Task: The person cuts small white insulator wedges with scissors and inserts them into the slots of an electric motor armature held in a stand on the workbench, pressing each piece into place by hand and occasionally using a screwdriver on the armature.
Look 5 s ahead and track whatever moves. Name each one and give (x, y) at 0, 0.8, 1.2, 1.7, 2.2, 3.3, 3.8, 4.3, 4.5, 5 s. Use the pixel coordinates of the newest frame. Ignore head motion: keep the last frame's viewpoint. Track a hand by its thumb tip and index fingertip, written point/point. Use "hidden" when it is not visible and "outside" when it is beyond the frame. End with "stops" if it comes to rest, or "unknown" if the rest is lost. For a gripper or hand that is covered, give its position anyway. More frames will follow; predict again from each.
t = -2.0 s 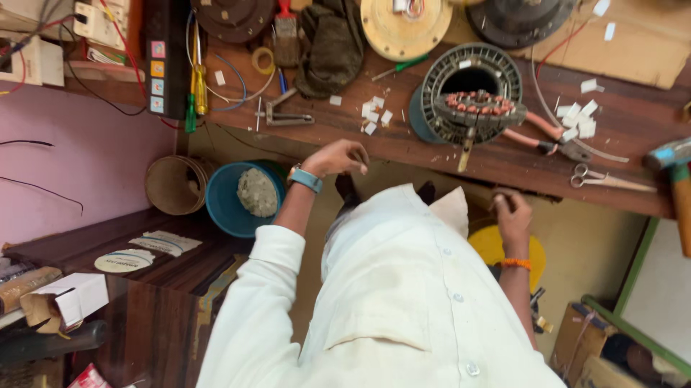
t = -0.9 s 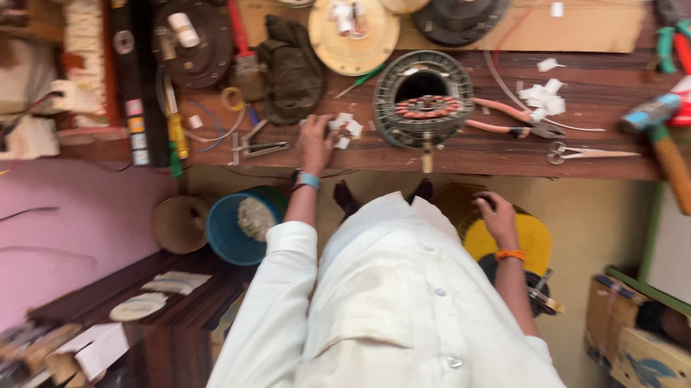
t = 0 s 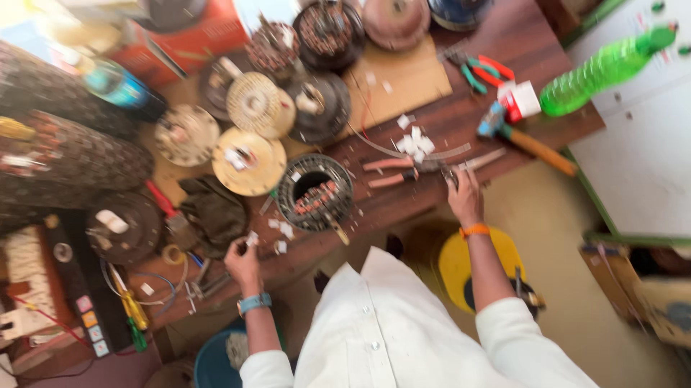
metal scissors: (471, 165) (469, 171) (474, 190) (472, 171) (446, 171) (432, 160) (429, 166) (415, 173) (395, 188) (352, 247)
small white insulator piece: (253, 239) (236, 246) (227, 237) (223, 235) (226, 237) (315, 231) (325, 241) (313, 237) (310, 227) (307, 229)
left hand: (255, 228)/(248, 228) (227, 229)/(231, 226) (224, 230)/(219, 225) (223, 229)/(221, 228) (228, 234)/(224, 234) (307, 229)/(310, 227) (314, 241)/(321, 239) (305, 235)/(310, 230) (299, 227)/(304, 220) (299, 225)/(301, 223)
right hand: (444, 169)/(447, 156) (448, 187)/(465, 163) (457, 186)/(458, 175) (451, 181)/(448, 175) (418, 192)/(420, 185) (409, 193)/(410, 185) (407, 202)/(408, 194) (389, 217)/(391, 203) (368, 240)/(367, 220) (358, 306)/(334, 281)

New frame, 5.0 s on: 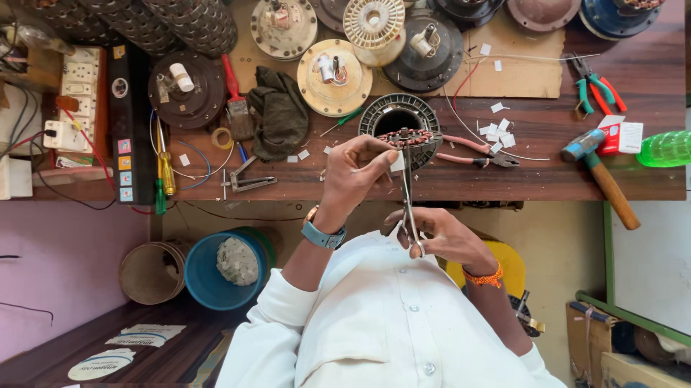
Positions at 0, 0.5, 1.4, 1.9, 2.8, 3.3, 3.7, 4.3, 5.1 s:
metal scissors: (408, 203) (407, 199) (407, 199) (507, 157) (458, 161) (447, 169) (443, 162) (467, 154) (465, 153)
small white insulator piece: (397, 162) (394, 161) (393, 160) (394, 170) (396, 183) (395, 180) (394, 177) (393, 173) (392, 154)
left hand: (393, 154)/(393, 154) (391, 154)/(390, 153) (390, 151)/(389, 153) (385, 152)/(393, 149) (399, 189)/(393, 186) (399, 189)/(394, 186) (398, 189)/(398, 184) (384, 168)/(387, 164) (389, 148)/(391, 147)
right hand: (407, 255)/(389, 224) (407, 249)/(390, 224) (412, 244)/(397, 230) (474, 195)/(455, 165) (411, 189)/(410, 175) (400, 193)/(408, 184) (396, 186)/(403, 175) (421, 170)/(422, 161) (437, 180)/(439, 167)

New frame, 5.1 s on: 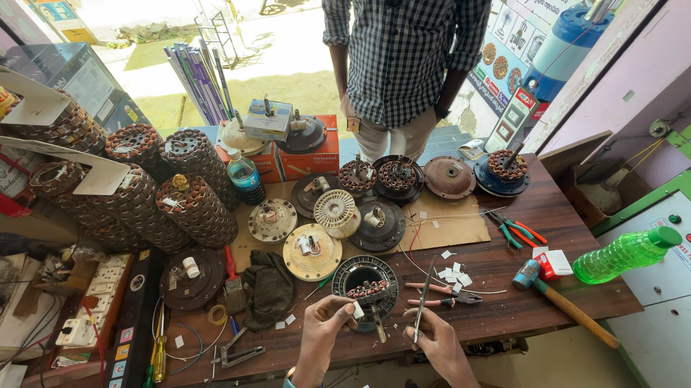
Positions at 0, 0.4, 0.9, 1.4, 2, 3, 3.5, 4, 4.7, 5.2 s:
metal scissors: (422, 302) (407, 310) (391, 339) (388, 340) (387, 338) (395, 332) (384, 349) (384, 349) (410, 344) (402, 343)
small white insulator piece: (357, 310) (365, 299) (369, 300) (366, 300) (365, 300) (359, 300) (361, 310) (359, 309) (346, 307) (368, 340)
left hand: (354, 306)/(356, 305) (360, 294)/(363, 290) (363, 293)/(365, 288) (360, 293)/(361, 291) (360, 293)/(361, 291) (352, 300)/(355, 294) (356, 307)/(357, 303) (354, 305)/(355, 300) (340, 308)/(341, 308) (362, 340)/(359, 340)
right hand: (405, 330)/(405, 317) (397, 352)/(390, 335) outside/(379, 370) outside/(380, 378) outside/(388, 382) outside/(381, 363) outside outside (407, 367)/(416, 349) (407, 324)/(401, 313)

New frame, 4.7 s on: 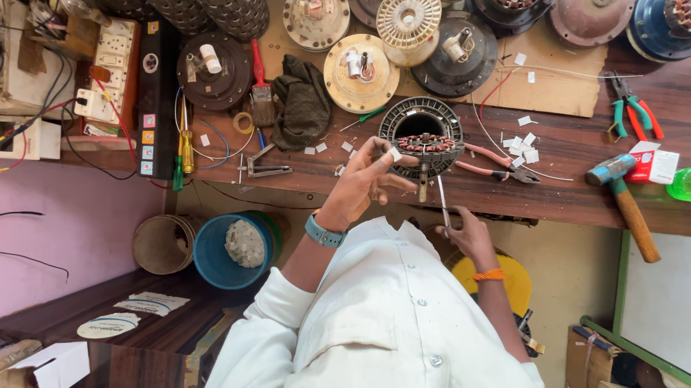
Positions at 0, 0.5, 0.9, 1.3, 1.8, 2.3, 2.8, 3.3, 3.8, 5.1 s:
metal scissors: (443, 200) (439, 199) (435, 197) (430, 195) stops
small white insulator piece: (395, 154) (410, 194) (411, 185) (414, 178) (405, 169) (409, 165) (409, 170) (409, 175) (412, 185) (413, 180)
left hand: (388, 154)/(389, 153) (403, 192)/(399, 191) (408, 185)/(405, 182) (410, 176)/(409, 175) (401, 167)/(400, 165) (407, 168)/(405, 159) (422, 174)/(419, 166) (406, 175)/(404, 172) (409, 181)/(406, 183) (417, 186)/(414, 176)
right hand: (432, 220)/(446, 206) (457, 188)/(453, 175) (414, 192)/(415, 180) (421, 190)/(423, 183) (412, 172)/(411, 164) (411, 163)/(406, 160) (425, 170)/(424, 157) (414, 179)/(416, 170) (415, 191)/(420, 184) (413, 184)/(415, 176)

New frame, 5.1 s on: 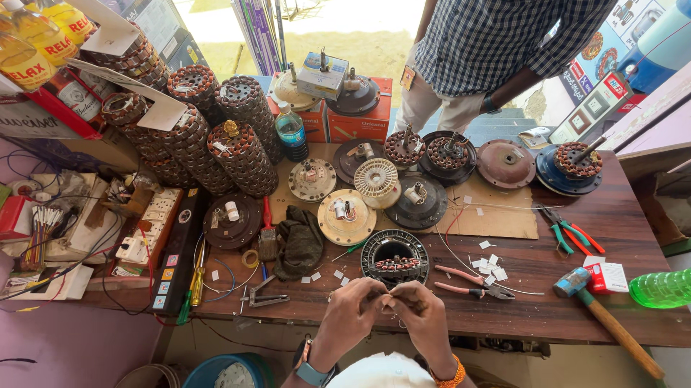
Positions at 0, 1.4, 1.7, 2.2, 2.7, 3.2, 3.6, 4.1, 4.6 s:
small white insulator piece: (389, 296) (413, 309) (432, 306) (428, 293) (406, 274) (407, 273) (410, 276) (415, 254) (410, 263)
copper-wound motor armature with shaft: (396, 267) (396, 267) (399, 270) (395, 258) (395, 260) (400, 259) stops
left hand: (389, 299)/(386, 290) (404, 314)/(406, 270) (394, 297)/(407, 258) (393, 273)/(395, 247) (394, 275)/(396, 249) (401, 268)/(406, 247) (399, 261)/(406, 244) (404, 260)/(407, 245) (405, 265)/(408, 247)
right hand: (391, 301)/(392, 295) (420, 308)/(415, 309) (437, 306)/(435, 306) (432, 292)/(432, 289) (409, 275)/(412, 271) (409, 273)/(412, 270) (410, 274)/(415, 272) (417, 255)/(424, 253) (417, 263)/(415, 258)

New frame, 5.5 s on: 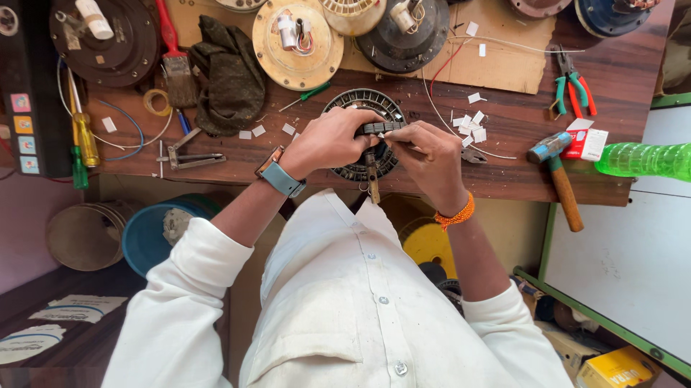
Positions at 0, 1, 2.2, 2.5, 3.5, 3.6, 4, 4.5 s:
copper-wound motor armature with shaft: (374, 130) (377, 131) (367, 169) (370, 168) (368, 171) (368, 171) (369, 170) (371, 145)
left hand: (375, 142)/(381, 123) (370, 145)/(374, 132) (368, 179)/(359, 155) (370, 176)/(360, 155) (366, 182)/(372, 169) (364, 179)/(370, 169) (365, 181)/(371, 165) (364, 160)/(372, 134)
right hand: (391, 142)/(390, 134) (389, 152)/(374, 138) (369, 178)/(380, 153) (372, 173)/(380, 157) (388, 174)/(387, 155) (392, 173)/(385, 157) (385, 179)/(393, 156) (391, 169)/(385, 148)

